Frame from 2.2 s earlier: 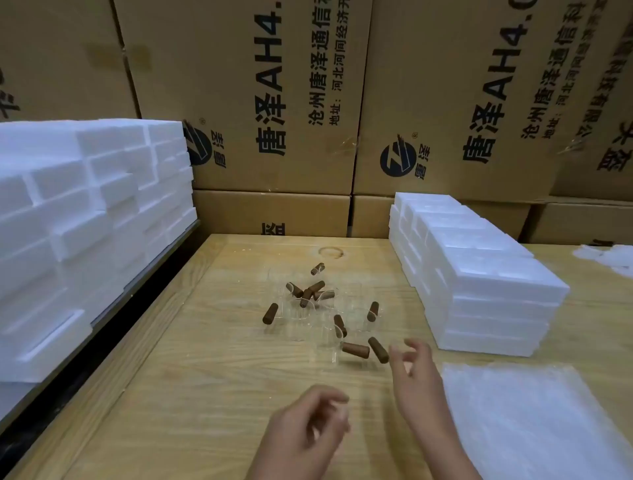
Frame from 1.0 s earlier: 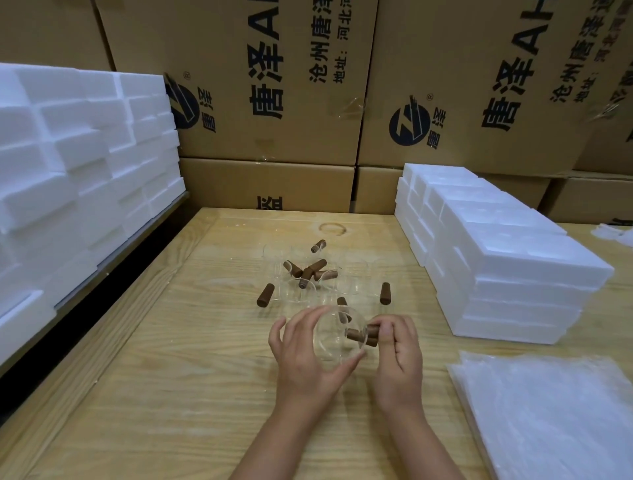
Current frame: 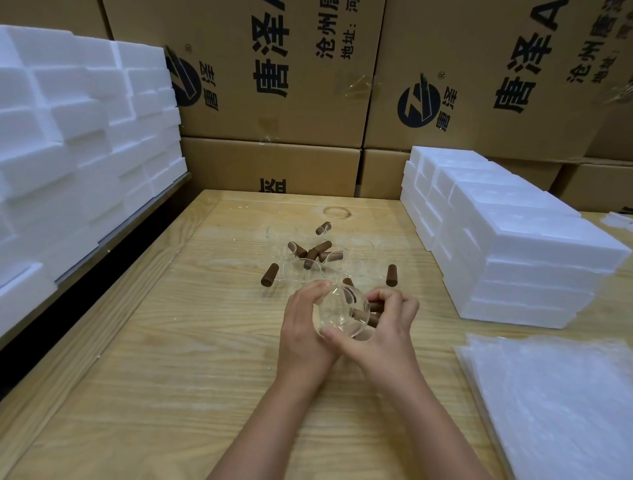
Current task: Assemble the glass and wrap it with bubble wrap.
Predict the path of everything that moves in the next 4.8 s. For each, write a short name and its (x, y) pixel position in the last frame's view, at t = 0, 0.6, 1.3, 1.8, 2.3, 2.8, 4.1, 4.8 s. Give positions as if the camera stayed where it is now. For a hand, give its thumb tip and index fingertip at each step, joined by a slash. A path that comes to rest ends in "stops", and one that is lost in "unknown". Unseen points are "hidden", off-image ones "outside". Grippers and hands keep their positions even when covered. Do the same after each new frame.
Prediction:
glass cup with wooden handle: (342, 313) (344, 310) (348, 312) (352, 294) (351, 310) (362, 321) (359, 315) (356, 313)
left hand: (358, 322)/(332, 283) (363, 327)/(331, 281) (368, 325)/(334, 282) (379, 336)/(325, 261) (366, 320)/(339, 276) (372, 328)/(350, 285) (369, 330)/(347, 281) (363, 324)/(341, 279)
right hand: (320, 335)/(364, 296) (360, 300)/(363, 305) (378, 284)/(380, 289) (397, 287)/(394, 286) (395, 283)/(383, 292) (361, 294)/(382, 298) (349, 294)/(375, 302) (349, 296)/(361, 293)

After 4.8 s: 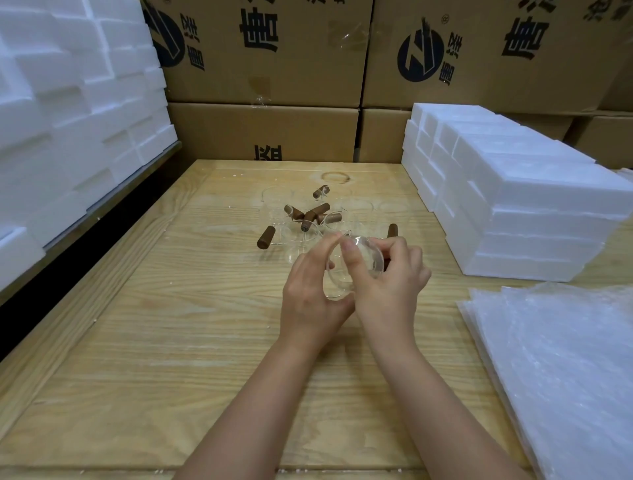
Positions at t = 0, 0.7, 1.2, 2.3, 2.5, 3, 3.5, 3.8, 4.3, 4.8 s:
glass cup with wooden handle: (354, 263) (346, 264) (338, 249) (339, 243) (341, 243) (350, 239) (347, 243) (345, 242) (355, 236) (348, 238)
left hand: (363, 277)/(338, 231) (367, 273)/(330, 227) (359, 267)/(318, 222) (340, 259)/(311, 215) (344, 259)/(314, 215) (358, 267)/(316, 213) (361, 267)/(321, 213) (356, 264)/(318, 210) (343, 259)/(291, 213) (355, 260)/(286, 212)
right hand: (346, 244)/(360, 245) (392, 231)/(381, 244) (382, 233)/(383, 237) (370, 240)/(336, 244) (373, 240)/(352, 239) (372, 237)/(357, 232) (379, 237)/(344, 232) (378, 234)/(356, 221) (376, 236)/(359, 227) (379, 239)/(360, 225)

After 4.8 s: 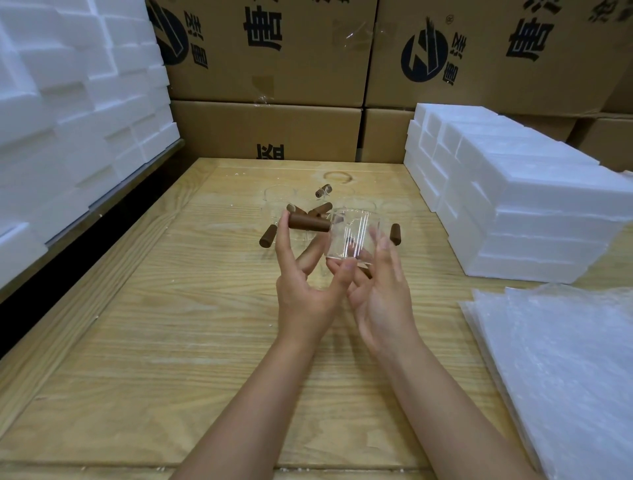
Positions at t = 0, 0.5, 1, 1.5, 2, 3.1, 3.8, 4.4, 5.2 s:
glass cup with wooden handle: (352, 237) (361, 236) (350, 236) (352, 231) (346, 237) (327, 255) (337, 261) (324, 262) (318, 259)
left hand: (359, 259)/(290, 210) (371, 272)/(297, 208) (366, 264)/(327, 214) (359, 260)/(317, 211) (343, 256)/(327, 226) (337, 257)/(319, 228) (349, 261)/(332, 231) (312, 246)/(326, 235) (311, 241)/(332, 234)
right hand: (383, 238)/(363, 224) (377, 232)/(364, 226) (378, 232)/(352, 228) (359, 243)/(365, 221) (370, 240)/(339, 239) (354, 253)/(365, 250) (389, 236)/(393, 260) (333, 265)/(345, 253) (337, 251)/(328, 253)

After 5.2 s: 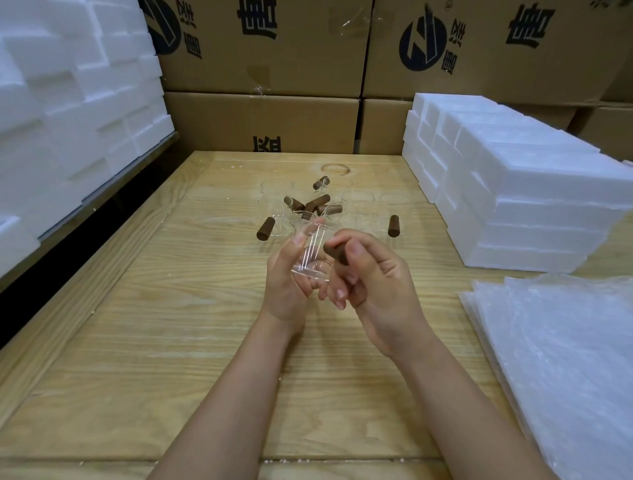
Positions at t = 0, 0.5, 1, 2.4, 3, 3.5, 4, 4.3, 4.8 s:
glass cup with wooden handle: (316, 250) (316, 243) (325, 238) (347, 249) (338, 262) (342, 284) (343, 310) (346, 310) (344, 305)
left hand: (309, 232)/(330, 225) (311, 234)/(306, 209) (350, 253)/(308, 209) (370, 272)/(329, 221) (364, 279)/(316, 227) (374, 298)/(334, 238) (372, 345)/(342, 280) (375, 354)/(343, 283) (373, 345)/(338, 261)
right hand: (336, 241)/(326, 243) (371, 233)/(347, 228) (397, 231)/(370, 230) (412, 247)/(381, 250) (413, 250)/(381, 247) (397, 252)/(386, 268) (384, 279)/(384, 298) (395, 262)/(404, 279) (544, 327)/(555, 338)

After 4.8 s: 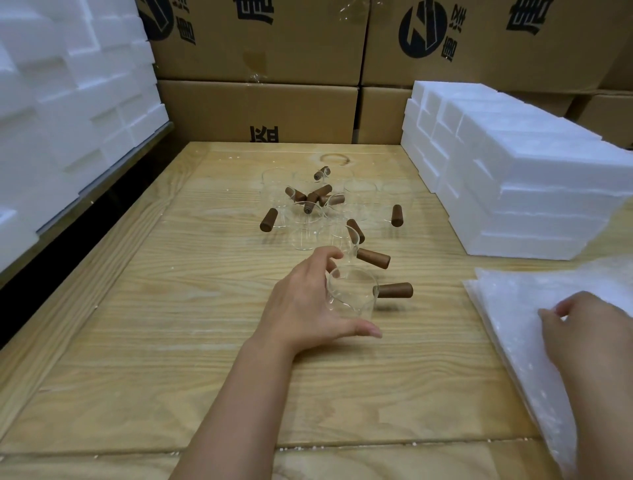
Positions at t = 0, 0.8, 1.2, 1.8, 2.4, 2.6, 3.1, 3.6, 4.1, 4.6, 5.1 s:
glass cup with wooden handle: (352, 294) (352, 300) (352, 300) (353, 298) (403, 262) (395, 243) (389, 241) (414, 229) (412, 243) (406, 229) (378, 233)
bubble wrap bag: (559, 341) (362, 193) (365, 231) (372, 223) (378, 238) (380, 238) (401, 237) (435, 229) (419, 233) (418, 227) (380, 235)
left hand: (382, 333)/(345, 251) (315, 241)/(297, 234) (331, 227)/(308, 193) (321, 203)/(323, 198) (328, 217)/(331, 206) (336, 214)/(335, 207) (368, 201)/(369, 194) (374, 192)/(372, 164) (369, 223)/(360, 210) (403, 255)/(387, 217) (398, 243)/(384, 218)
right hand: (546, 312)/(556, 323) (418, 228)/(399, 225) (416, 227)/(404, 211) (392, 284)/(386, 294) (457, 251)/(432, 250) (454, 240)/(438, 233) (423, 241)/(434, 234) (458, 217)/(451, 217) (450, 242)/(449, 233) (432, 268)/(442, 242) (395, 264)/(385, 254)

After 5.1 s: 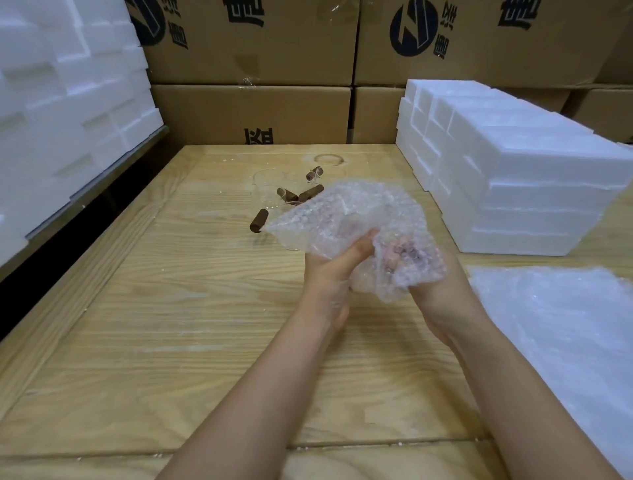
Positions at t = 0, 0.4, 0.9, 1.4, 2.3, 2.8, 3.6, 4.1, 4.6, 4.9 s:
glass cup with wooden handle: (358, 230) (346, 237) (333, 230) (366, 231) (352, 259) (350, 263) (375, 273) (377, 279) (370, 267) (373, 263)
bubble wrap bag: (362, 233) (374, 221) (367, 194) (403, 202) (384, 219) (353, 246) (381, 265) (380, 277) (370, 262) (372, 256)
left hand: (383, 241)/(370, 216) (365, 235)/(362, 222) (360, 214)/(367, 210) (368, 234)/(352, 220) (349, 242)/(360, 227) (358, 244)/(367, 233) (364, 261)/(373, 249) (373, 261)/(391, 244) (351, 261)/(379, 234) (364, 265)/(388, 232)
right hand: (381, 262)/(371, 252) (429, 258)/(427, 224) (349, 236)/(357, 216) (398, 202)/(402, 195) (414, 198)/(395, 204) (349, 257)/(372, 259) (389, 223)/(377, 234) (382, 265)/(368, 215) (372, 265)/(360, 221) (383, 259)/(367, 217)

